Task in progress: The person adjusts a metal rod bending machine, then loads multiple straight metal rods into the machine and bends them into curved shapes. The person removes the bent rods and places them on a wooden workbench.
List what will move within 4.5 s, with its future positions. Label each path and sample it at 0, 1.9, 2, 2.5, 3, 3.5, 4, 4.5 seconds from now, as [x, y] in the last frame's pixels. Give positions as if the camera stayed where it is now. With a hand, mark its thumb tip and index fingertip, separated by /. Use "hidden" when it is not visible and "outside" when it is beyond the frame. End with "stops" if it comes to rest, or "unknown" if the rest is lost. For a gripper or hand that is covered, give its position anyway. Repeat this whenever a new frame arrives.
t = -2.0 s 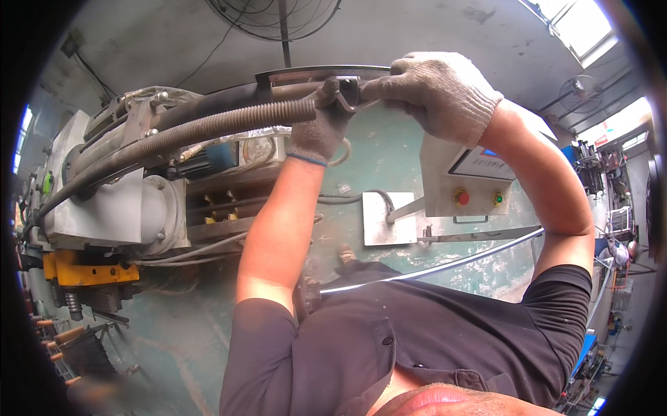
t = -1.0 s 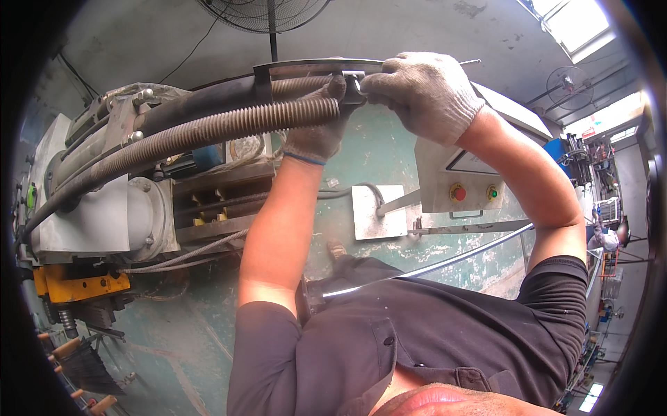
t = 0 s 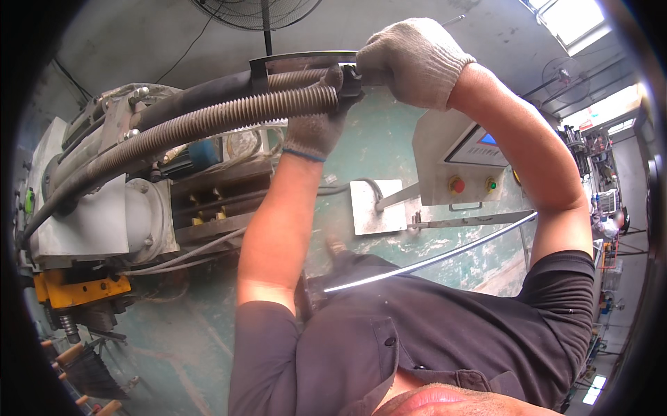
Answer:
silver hex key: [406, 46] [376, 93] [378, 94] [372, 89] [373, 84] [366, 82] [366, 83] [371, 62]
left hand: [346, 75]/[348, 70] [315, 71]/[340, 63] [314, 71]/[340, 63] [324, 73]/[341, 70] [312, 71]/[338, 65] [324, 77]/[339, 66] [335, 78]/[345, 68] [343, 84]/[347, 77]
right hand: [386, 72]/[378, 72] [380, 94]/[402, 96] [380, 94]/[399, 97] [379, 89]/[383, 88] [384, 85]/[392, 86] [367, 87]/[366, 82] [370, 87]/[366, 82] [374, 78]/[363, 77]

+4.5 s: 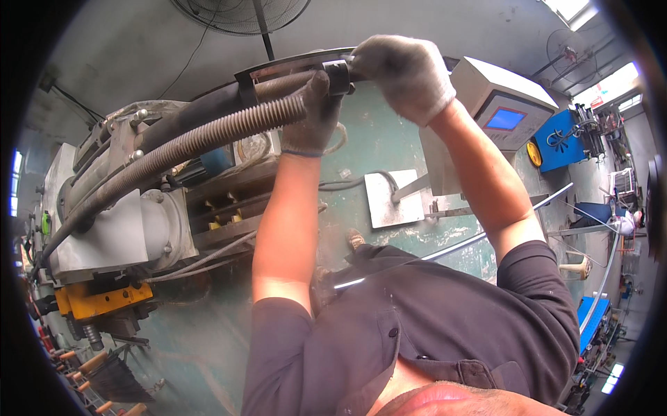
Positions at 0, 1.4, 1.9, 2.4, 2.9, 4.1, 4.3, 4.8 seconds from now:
silver hex key: [356, 58] [343, 62] [372, 56] [370, 61] [370, 74] [414, 35] [418, 39] [360, 40]
left hand: [337, 82]/[341, 74] [348, 77]/[341, 66] [338, 80]/[342, 75] [327, 76]/[337, 71] [310, 71]/[326, 64] [233, 344]/[231, 342] [242, 356]/[245, 358] [239, 348]/[236, 345]
right hand: [361, 75]/[351, 75] [364, 70]/[362, 70] [397, 44]/[411, 44] [399, 47]/[409, 51] [379, 67]/[399, 68] [375, 44]/[387, 39] [354, 58]/[359, 51] [358, 46]/[376, 42]

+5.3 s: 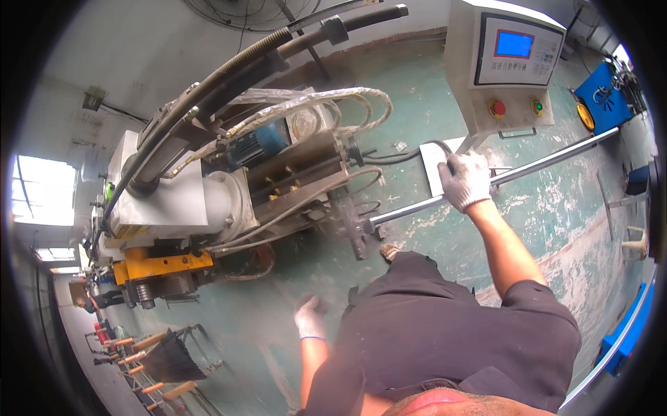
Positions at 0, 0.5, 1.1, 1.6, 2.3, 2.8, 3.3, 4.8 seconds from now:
silver hex key: [482, 170] [461, 165] [247, 276] [196, 327] [149, 316] [133, 300] [120, 297] [98, 246]
left hand: [312, 296]/[311, 293] [319, 287]/[318, 284] [275, 322]/[275, 318] [219, 346]/[221, 342] [174, 329]/[176, 327] [140, 305]/[143, 303] [119, 294]/[122, 292] [98, 254]/[101, 252]
right hand: [439, 162]/[448, 166] [448, 162]/[457, 166] [236, 278]/[240, 260] [194, 329]/[199, 327] [148, 317]/[150, 316] [130, 293]/[131, 293] [119, 291]/[122, 292] [99, 270]/[107, 262]

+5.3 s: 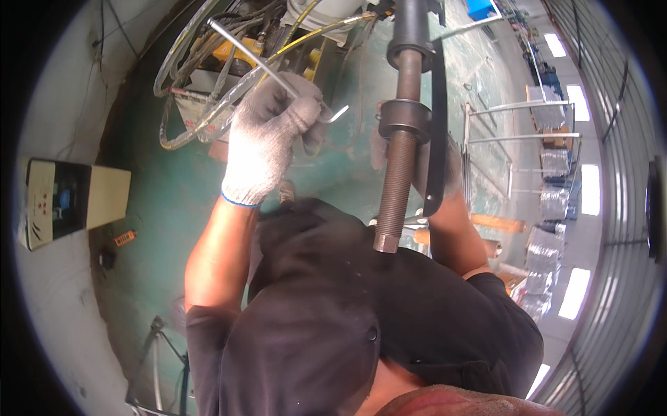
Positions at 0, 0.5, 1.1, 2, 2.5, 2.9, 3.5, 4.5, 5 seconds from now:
silver hex key: [271, 73] [267, 163] [373, 133] [366, 134] [364, 126] [309, 132] [306, 138] [346, 125] [377, 128]
black threaded stop collar: [404, 121] [404, 117] [404, 117] [410, 126] [414, 126] [427, 128] [402, 123] [409, 121] [409, 124]
left hand: [319, 102]/[318, 102] [288, 154]/[292, 148] [239, 159]/[246, 161] [341, 123]/[335, 101] [359, 120]/[333, 98] [382, 95]/[353, 102] [351, 57]/[337, 90] [363, 86]/[342, 108] [366, 98]/[346, 110]
right hand: [438, 120]/[387, 109] [331, 165]/[321, 158] [380, 139]/[363, 137] [369, 145]/[359, 138] [368, 136]/[357, 134] [310, 135]/[310, 139] [303, 118]/[319, 115] [344, 103]/[348, 100] [370, 133]/[356, 108]

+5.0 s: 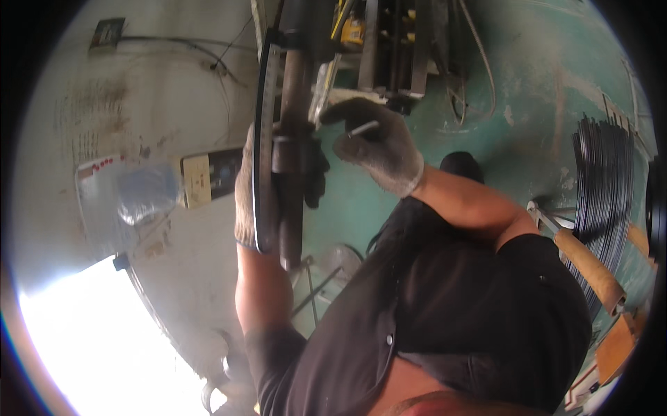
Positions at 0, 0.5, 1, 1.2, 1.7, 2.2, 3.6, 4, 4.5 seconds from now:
silver hex key: [362, 129] [329, 144] [328, 139] [327, 136] [335, 140] [334, 135] [320, 148] [327, 144] [387, 191]
black threaded stop collar: [294, 154] [287, 172] [285, 166] [284, 166] [286, 170] [287, 170] [294, 171] [297, 159] [317, 128]
left hand: [282, 129]/[302, 130] [254, 157]/[271, 162] [251, 177]/[264, 174] [248, 181]/[259, 174] [244, 168]/[256, 156] [253, 157]/[265, 140] [305, 168]/[299, 157] [304, 156]/[302, 147] [377, 192]/[385, 190]
right hand: [334, 144]/[326, 118] [308, 178]/[290, 156] [299, 172]/[289, 162] [291, 174]/[283, 159] [302, 177]/[299, 163] [303, 178]/[301, 164] [299, 183]/[300, 157] [294, 173]/[297, 150] [379, 125]/[365, 130]

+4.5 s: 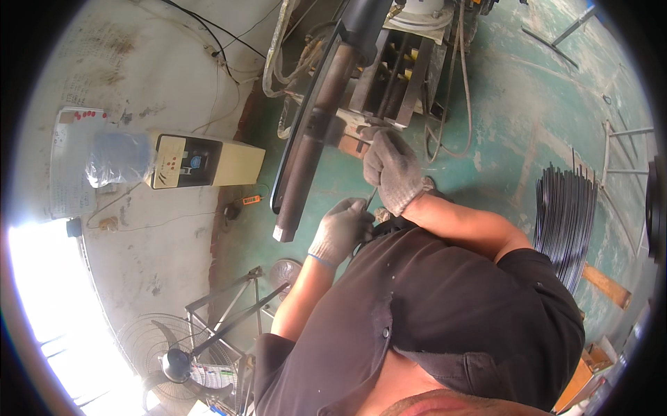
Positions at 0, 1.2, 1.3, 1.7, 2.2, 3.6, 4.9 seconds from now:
silver hex key: [372, 196] [208, 108] [224, 86] [249, 56] [276, 45] [287, 40] outside
black threaded stop collar: [321, 126] [344, 116] [347, 116] [350, 115] [352, 116] [342, 120] [334, 107]
left hand: [358, 200]/[363, 201] [227, 111]/[237, 108] [236, 93]/[251, 87] [264, 80]/[278, 69] [282, 80]/[291, 72] [293, 59]/[305, 62] outside
right hand: [378, 135]/[364, 138] [379, 121]/[329, 101] [382, 112]/[335, 94] [372, 105]/[339, 94] [387, 98]/[340, 100] [364, 97]/[330, 101] [351, 77]/[320, 84]

